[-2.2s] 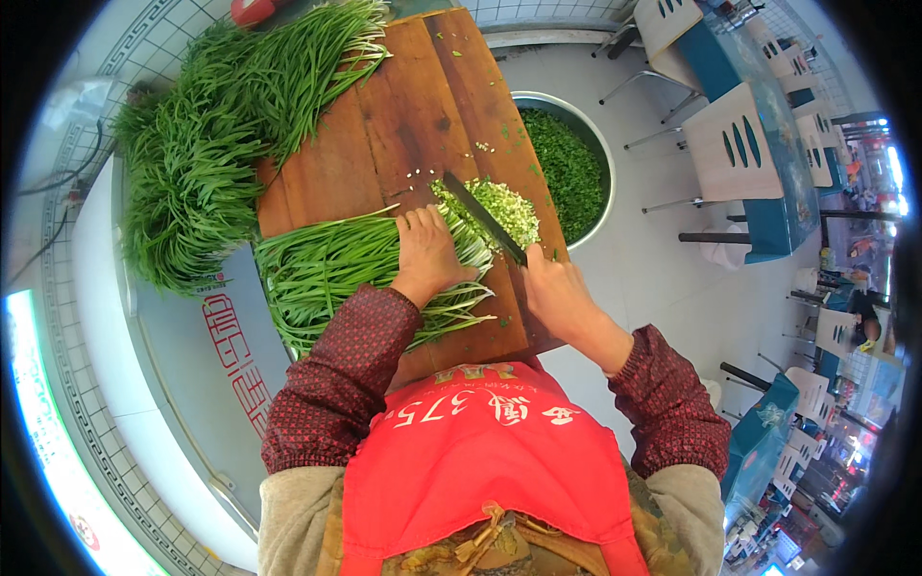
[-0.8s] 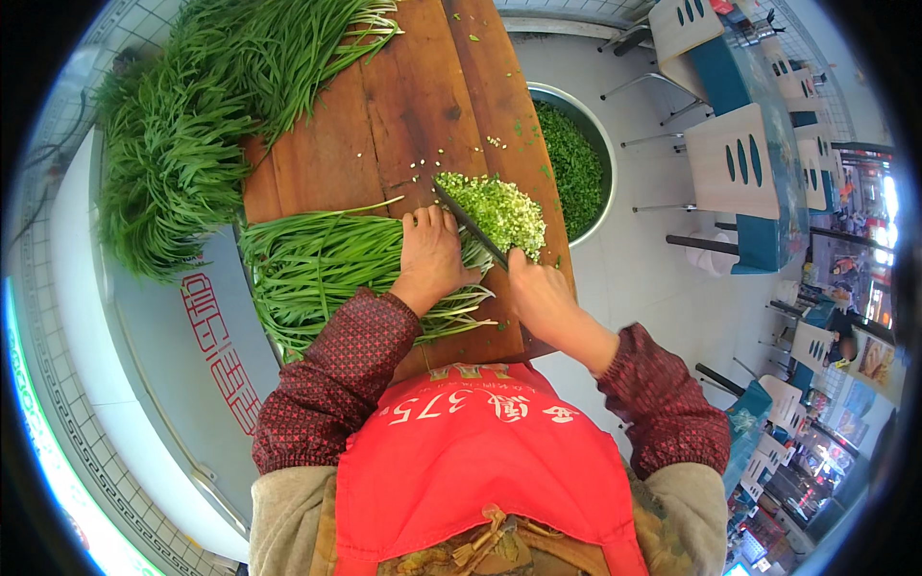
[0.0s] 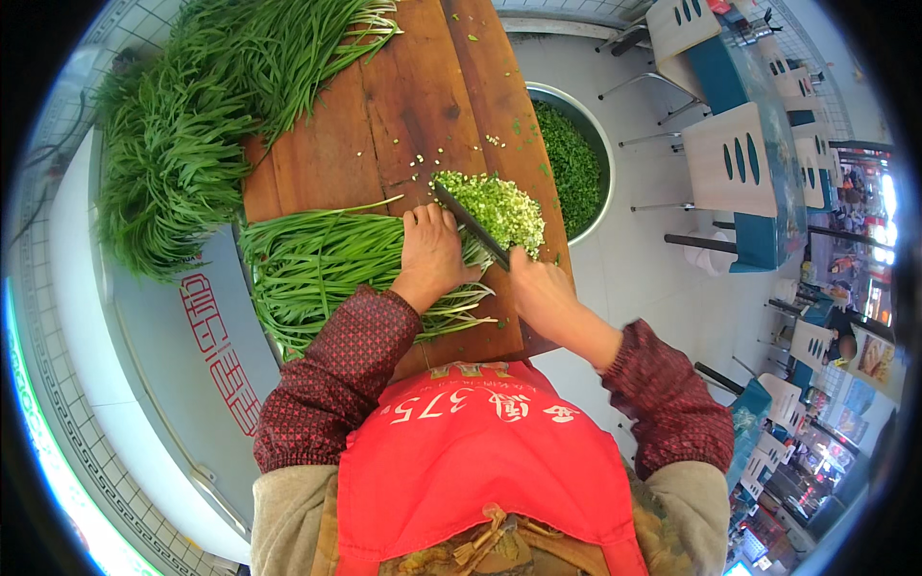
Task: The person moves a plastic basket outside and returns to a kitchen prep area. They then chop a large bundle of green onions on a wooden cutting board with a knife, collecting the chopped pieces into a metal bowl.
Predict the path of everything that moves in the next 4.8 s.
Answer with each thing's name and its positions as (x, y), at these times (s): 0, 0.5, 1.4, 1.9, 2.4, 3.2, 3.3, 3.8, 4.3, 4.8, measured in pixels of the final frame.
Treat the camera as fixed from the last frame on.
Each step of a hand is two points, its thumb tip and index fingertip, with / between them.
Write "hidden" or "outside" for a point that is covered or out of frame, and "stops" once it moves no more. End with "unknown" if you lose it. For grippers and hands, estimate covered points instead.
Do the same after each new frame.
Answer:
dark-bladed kitchen cleaver: (474, 228) (489, 239) (459, 209) (490, 252) (486, 242) (478, 207) (486, 220) (480, 229) (490, 226) (465, 213)
left hand: (474, 267)/(440, 228) (473, 265)/(439, 226) (472, 272)/(435, 208) (469, 270)/(438, 218) stops
right hand: (521, 285)/(521, 268) (535, 294)/(540, 281) (493, 256)/(502, 248) (533, 313)/(536, 297) (528, 305)/(530, 290) (515, 262)/(523, 251) (528, 279)/(533, 269) (524, 283)/(524, 271) (528, 281)/(538, 271) (508, 265)/(510, 254)

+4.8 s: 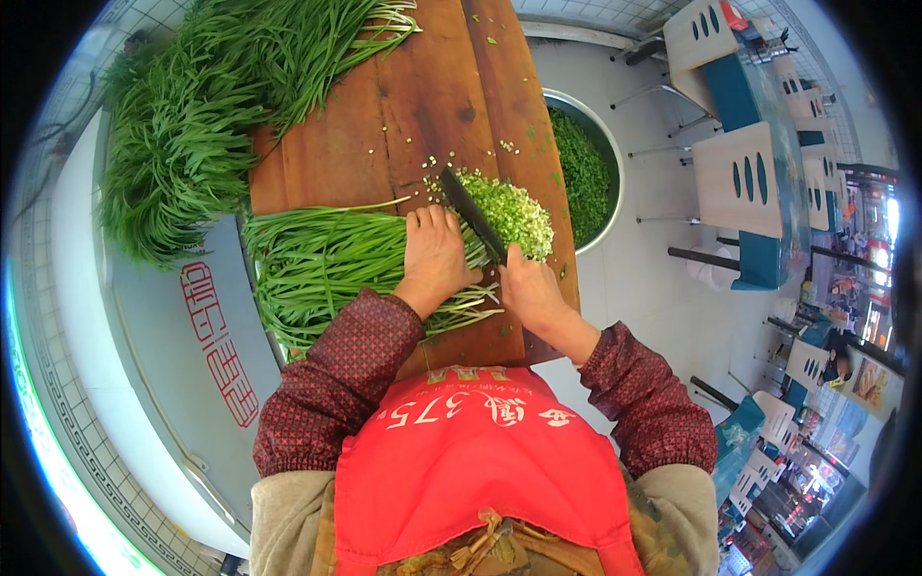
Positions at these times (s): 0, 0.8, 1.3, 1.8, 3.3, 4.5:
dark-bladed kitchen cleaver: (474, 217) (470, 216) (492, 234) (460, 208) (493, 212) (495, 224)
bundle of green onions: (363, 269) (361, 270) (366, 273) (363, 272) (370, 281) (380, 293)
left hand: (471, 266)/(444, 222) (472, 263)/(446, 222) (472, 263)/(444, 225) (473, 263)/(443, 224) (483, 253)/(441, 191) (476, 288)/(477, 276)
right hand: (515, 273)/(517, 262) (514, 276)/(517, 263) (539, 295)/(543, 282) (496, 259)/(502, 248) (529, 263)/(533, 250) (525, 280)/(528, 269)

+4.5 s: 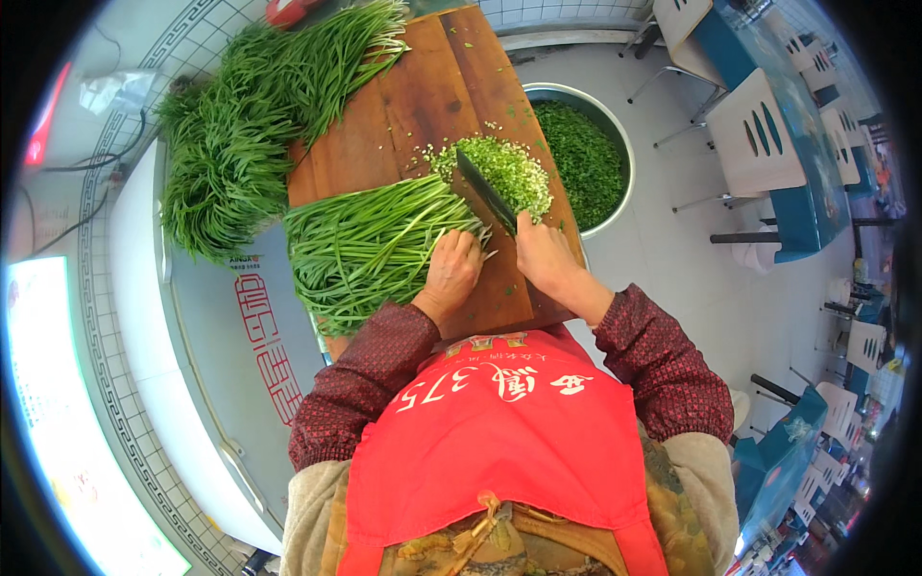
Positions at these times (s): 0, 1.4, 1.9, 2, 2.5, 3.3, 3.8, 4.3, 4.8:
dark-bladed kitchen cleaver: (488, 193) (506, 203) (503, 205) (501, 200) (505, 206) (505, 203) (487, 212) (507, 222) (520, 267)
single green onion stalk: hidden hidden (481, 231) (490, 240) (292, 140) hidden hidden hidden hidden
left hand: (482, 256)/(480, 243) (469, 245)/(469, 241) (484, 236)/(487, 231) (499, 234)/(503, 231) (220, 127)/(229, 94) (426, 236)/(434, 222) (456, 242)/(436, 206) (477, 260)/(448, 200) (478, 253)/(445, 194)
right hand: (525, 243)/(526, 231) (533, 254)/(538, 245) (534, 256)/(536, 243) (534, 255)/(537, 243) (535, 253)/(538, 243) (534, 255)/(538, 245) (528, 266)/(528, 253) (541, 275)/(546, 269) (564, 315)/(564, 304)

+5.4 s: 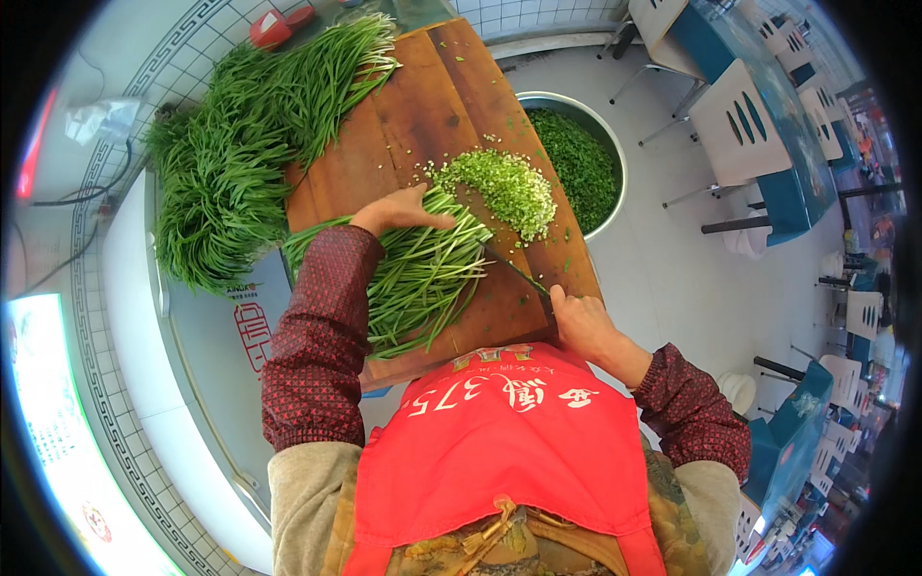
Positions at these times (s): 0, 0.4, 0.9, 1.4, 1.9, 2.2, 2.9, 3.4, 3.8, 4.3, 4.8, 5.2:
dark-bladed kitchen cleaver: (520, 274) (517, 274) (515, 271) (526, 273) (519, 272) (518, 273) (496, 242) (469, 223) (485, 228) (487, 237) (458, 209) (489, 237)
left hand: (451, 226)/(417, 184) (474, 261)/(430, 199) (474, 262)/(435, 205) (464, 256)/(425, 201) (481, 267)/(438, 216) (482, 266)/(441, 220) (480, 264)/(446, 227) stops
right hand: (566, 317)/(563, 304) (564, 318)/(562, 305) (566, 313)/(563, 303) (576, 319)/(574, 305) (571, 314)/(570, 306) (573, 318)/(570, 309) (550, 291)/(550, 281) (515, 267)/(512, 252) (540, 277)/(539, 262) (546, 288)/(542, 271) (509, 254)/(507, 239) (549, 289)/(547, 273)

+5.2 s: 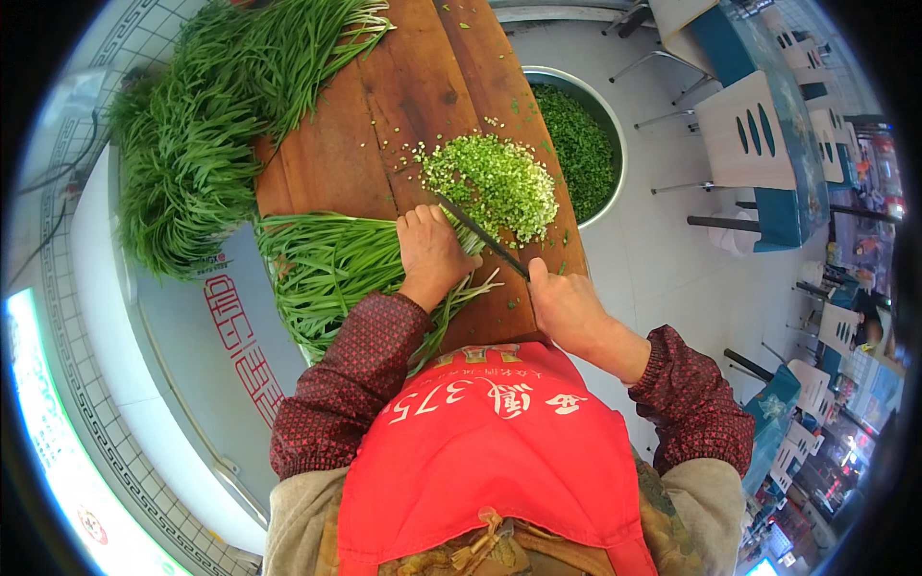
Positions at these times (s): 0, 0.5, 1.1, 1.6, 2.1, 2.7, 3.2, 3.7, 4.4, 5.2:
dark-bladed kitchen cleaver: (484, 236) (446, 202) (481, 233) (446, 194) (476, 233) (455, 194) (487, 204) (485, 214) (448, 188) (476, 209)
left hand: (473, 255)/(439, 220) (474, 251)/(440, 221) (476, 256)/(439, 220) (474, 253)/(440, 220) (476, 256)/(438, 221) (472, 255)/(439, 220) (480, 231)/(441, 199) (475, 242)/(427, 198) (472, 243)/(436, 208) (473, 241)/(437, 207)
right hand: (544, 298)/(544, 282) (493, 244)/(495, 233) (541, 291)/(539, 276) (495, 244)/(494, 230) (538, 292)/(536, 275) (502, 239)/(505, 228) (540, 263)/(541, 248) (545, 267)/(544, 253) (506, 233)/(502, 221) (540, 260)/(536, 246)

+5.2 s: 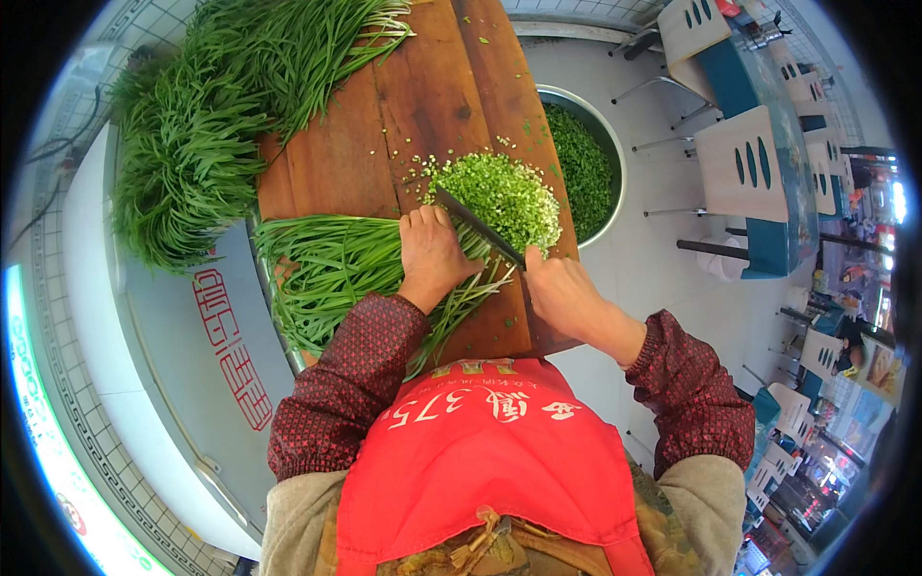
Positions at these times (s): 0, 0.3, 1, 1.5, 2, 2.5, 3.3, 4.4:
dark-bladed kitchen cleaver: (483, 228) (454, 197) (486, 230) (465, 203) (481, 231) (458, 199) (557, 284) (553, 291)
left hand: (475, 257)/(442, 221) (475, 257)/(439, 220) (476, 257)/(442, 221) (475, 256)/(438, 220) (475, 257)/(440, 221) (473, 254)/(439, 218) (480, 273)/(429, 196) (469, 283)/(471, 267)
right hand: (541, 282)/(538, 268) (500, 245)/(501, 233) (541, 280)/(540, 268) (515, 253)/(517, 242) (540, 288)/(539, 273) (496, 241)/(507, 232) (601, 329)/(601, 319) (605, 334)/(603, 326)

